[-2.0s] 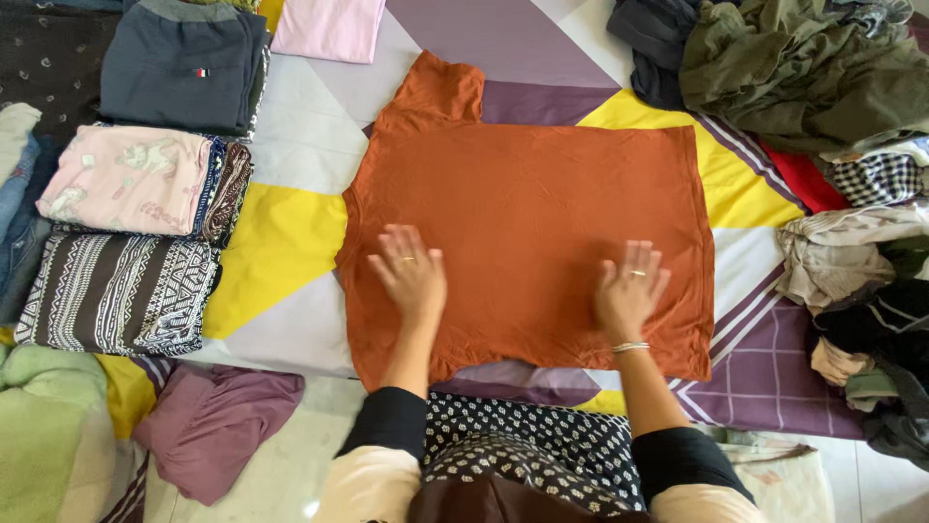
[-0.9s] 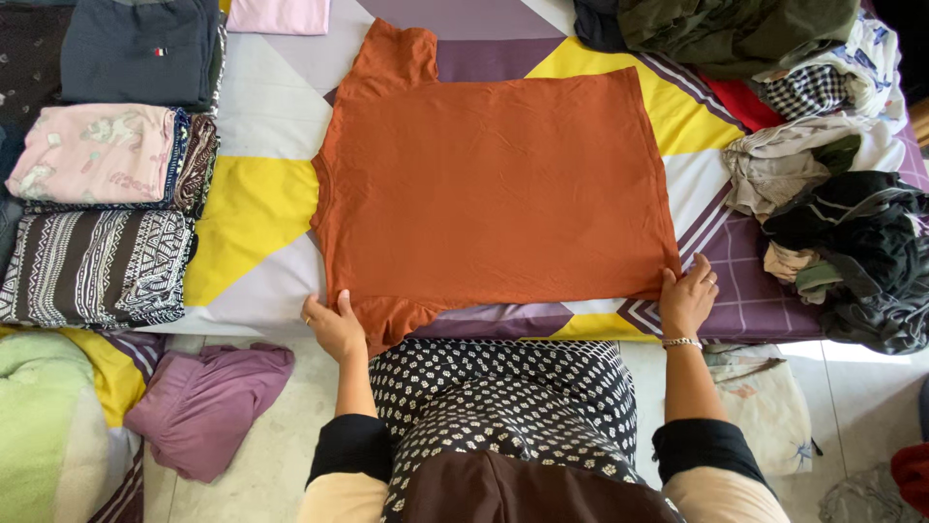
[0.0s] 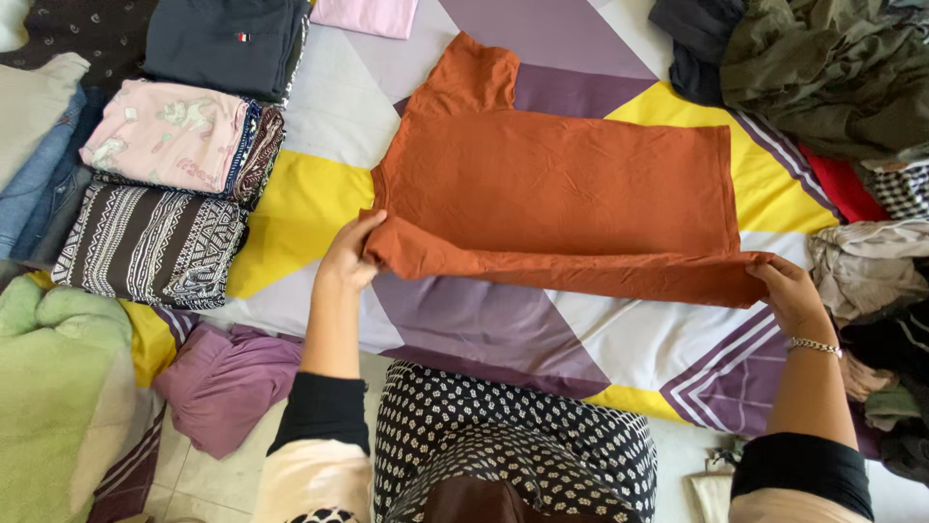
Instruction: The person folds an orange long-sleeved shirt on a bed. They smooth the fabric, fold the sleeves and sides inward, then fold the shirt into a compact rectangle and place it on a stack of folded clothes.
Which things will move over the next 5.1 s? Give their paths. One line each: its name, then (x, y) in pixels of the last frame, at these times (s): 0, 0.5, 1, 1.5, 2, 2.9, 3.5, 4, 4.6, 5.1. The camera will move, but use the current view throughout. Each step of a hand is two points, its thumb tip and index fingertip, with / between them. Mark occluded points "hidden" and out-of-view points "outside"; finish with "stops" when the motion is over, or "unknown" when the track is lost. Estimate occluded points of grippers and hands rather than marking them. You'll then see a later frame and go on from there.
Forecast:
orange T-shirt: (552, 196) (545, 193) (541, 187) (545, 188) (540, 237) (539, 232) (546, 237) (546, 233) (547, 234) (539, 235)
left hand: (378, 215)/(383, 213) (364, 234)/(363, 229) (370, 246)/(358, 244) (370, 240)/(362, 242) (365, 301)/(339, 291) (573, 293)/(576, 266) (581, 299)/(587, 264) (587, 300)/(592, 264) (585, 299)/(591, 265) (570, 305)/(571, 268)
right hand: (752, 264)/(744, 259) (716, 255)/(730, 256) (719, 260)/(745, 257) (728, 261)/(743, 271) (717, 322)/(752, 324) (737, 267)/(744, 279) (714, 266)/(732, 272) (755, 326)/(770, 330) (745, 346)/(752, 358) (657, 303)/(686, 281)

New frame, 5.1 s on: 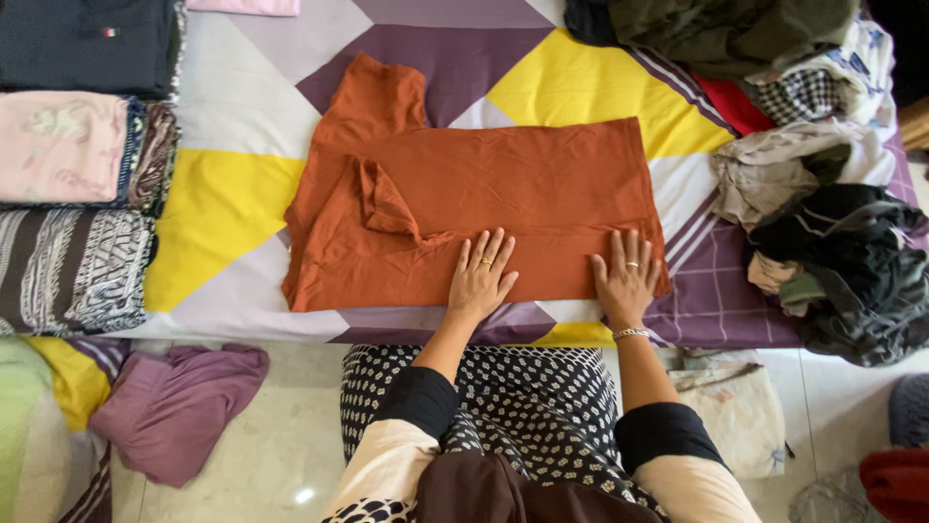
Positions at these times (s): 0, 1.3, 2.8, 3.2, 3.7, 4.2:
orange T-shirt: (472, 208) (474, 217) (448, 214) (460, 211) stops
left hand: (513, 272)/(508, 235) (335, 265)/(298, 242) (377, 230)/(358, 204) (390, 234)/(354, 199) (388, 238)/(336, 208) (326, 215)/(362, 215)
right hand: (594, 257)/(617, 232) (419, 164)/(433, 158) (390, 194)/(410, 186) (415, 195)/(435, 188) (376, 179)/(376, 149) (360, 185)/(364, 165)

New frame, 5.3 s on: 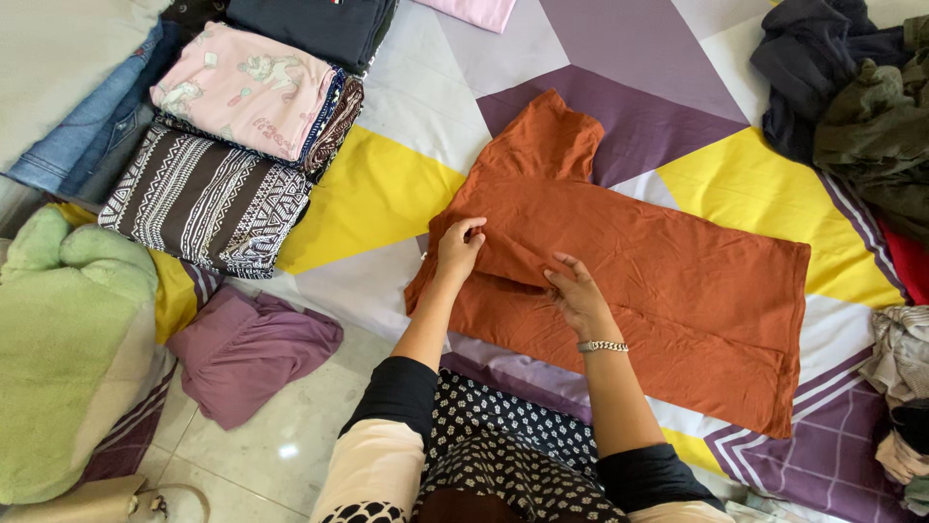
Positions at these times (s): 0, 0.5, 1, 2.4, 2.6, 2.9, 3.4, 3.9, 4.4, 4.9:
orange T-shirt: (610, 283) (613, 282) (617, 285) (614, 283) (616, 287) (611, 282) (597, 281) (592, 284) (590, 287) (599, 389)
left hand: (482, 235)/(483, 220) (480, 236)/(482, 215) (479, 243)/(485, 230) (465, 210)/(467, 208) (460, 205)/(465, 204) (474, 242)/(483, 232) (462, 211)/(467, 216) (454, 213)/(461, 216) (461, 229)/(464, 214) (488, 261)/(455, 228)
right hand: (552, 271)/(557, 257) (555, 275)/(559, 254) (554, 277)/(558, 262) (556, 277)/(557, 264) (562, 274)/(561, 265) (548, 224)/(553, 221) (477, 249)/(481, 242) (486, 229)/(498, 228) (502, 287)/(515, 254) (499, 305)/(511, 269)

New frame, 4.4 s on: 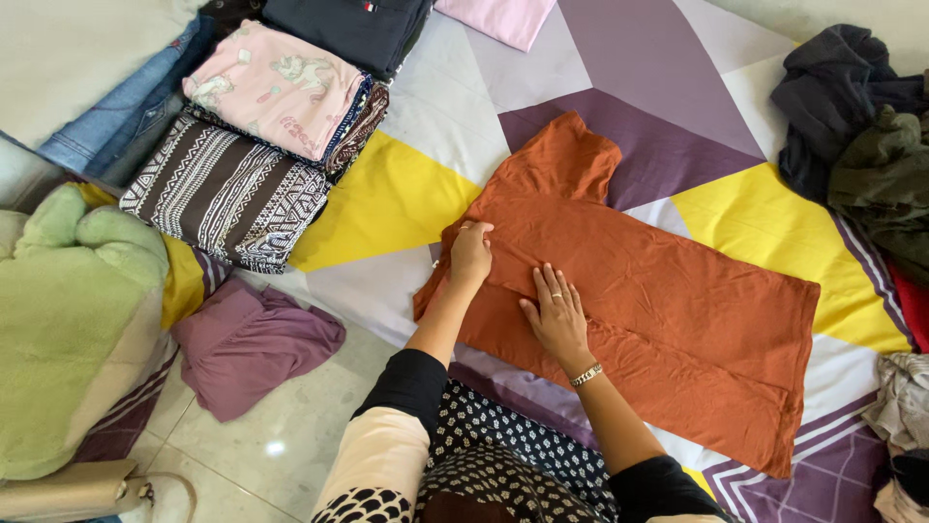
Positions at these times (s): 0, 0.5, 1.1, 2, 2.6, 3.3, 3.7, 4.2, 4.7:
orange T-shirt: (617, 305) (624, 404) (624, 404) (624, 404) (624, 404) (624, 404) (624, 404) (726, 350) (750, 402)
left hand: (485, 240)/(489, 225) (511, 273)/(481, 239) (361, 449)/(298, 430) outside (431, 395)/(403, 354) (534, 298)/(512, 266) (548, 260)/(536, 235) (641, 241)/(644, 236) (628, 353)/(654, 340)
right hand: (523, 300)/(538, 269) (517, 318)/(533, 283) (416, 394)/(410, 351) (358, 410)/(341, 375) (532, 333)/(544, 299) (579, 344)/(587, 310) (726, 309)/(737, 292) (830, 341)/(824, 331) (851, 420)/(845, 417)

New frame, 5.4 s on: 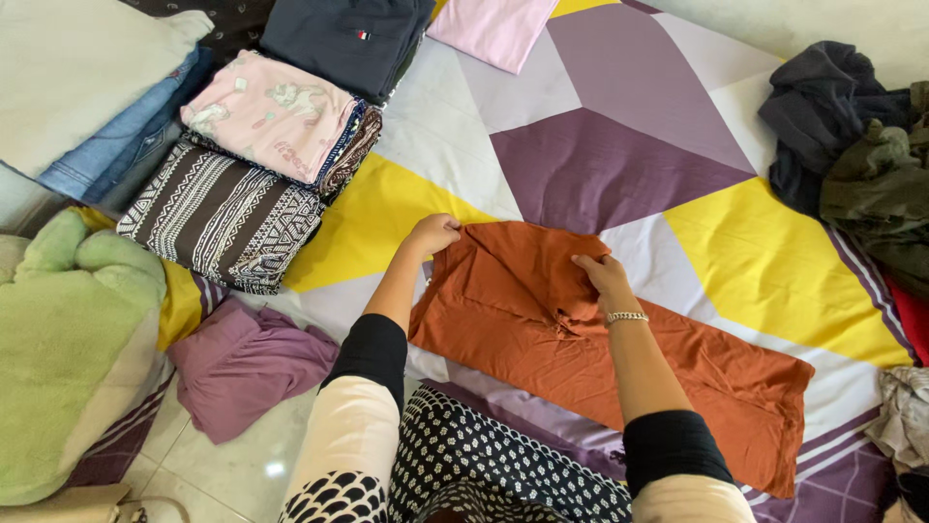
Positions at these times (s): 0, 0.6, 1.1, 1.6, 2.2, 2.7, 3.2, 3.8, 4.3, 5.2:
orange T-shirt: (602, 346) (606, 355) (604, 355) (605, 349) (625, 347) (627, 348) (630, 347) (621, 352) stops
left hand: (457, 236)/(457, 225) (452, 232)/(464, 228) (446, 225)/(457, 225) (574, 343)/(577, 333) (554, 327)/(574, 319) (551, 336)/(575, 326) (646, 334)/(655, 311) (480, 266)/(469, 256) (460, 256)/(452, 253) (434, 216)/(434, 217)
right hand: (575, 251)/(578, 249) (480, 382)/(479, 349) (469, 394)/(466, 381) (752, 396)/(758, 370) (831, 424)/(829, 398) (822, 445)/(823, 415) (777, 358)/(780, 339) (710, 343)/(743, 337) (528, 308)/(538, 274) (498, 295)/(508, 264)

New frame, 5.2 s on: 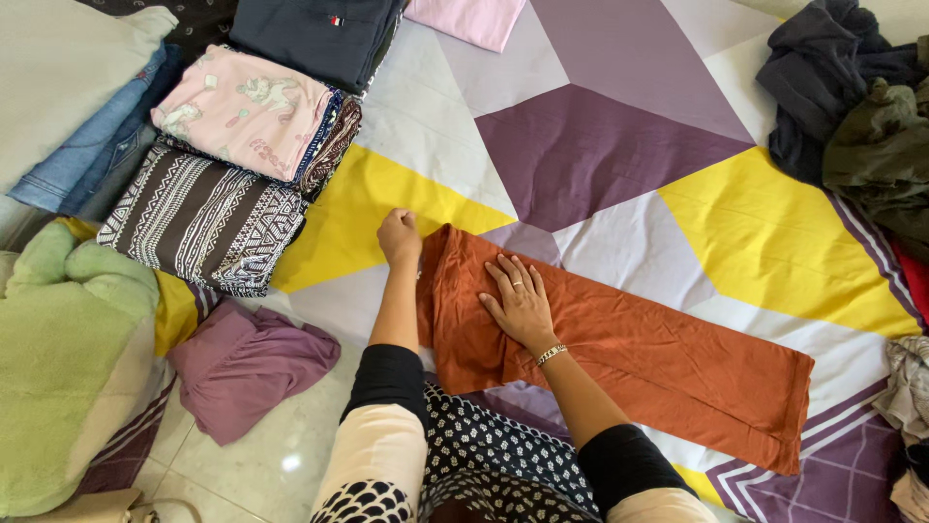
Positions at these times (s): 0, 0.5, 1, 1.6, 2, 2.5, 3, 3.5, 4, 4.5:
orange T-shirt: (610, 349) (601, 347) (605, 345) (608, 343) (605, 338) (605, 338) (604, 331) (601, 335) (616, 333) (616, 333)
left hand: (413, 215)/(413, 216) (442, 227)/(451, 224) (436, 226)/(437, 225) (452, 253)/(436, 243) (470, 262)/(455, 225) (540, 280)/(544, 257) (597, 279)/(605, 265) (619, 307)/(631, 279) (661, 338)/(671, 302) (538, 357)/(537, 344)
right hand: (481, 297)/(490, 263) (481, 298)/(489, 265) (481, 295)/(490, 262) (483, 295)/(487, 261) (479, 294)/(483, 258) (621, 296)/(629, 275) (834, 347)/(851, 351) (834, 337)/(852, 356) (842, 411)/(863, 406) (697, 378)/(720, 364)

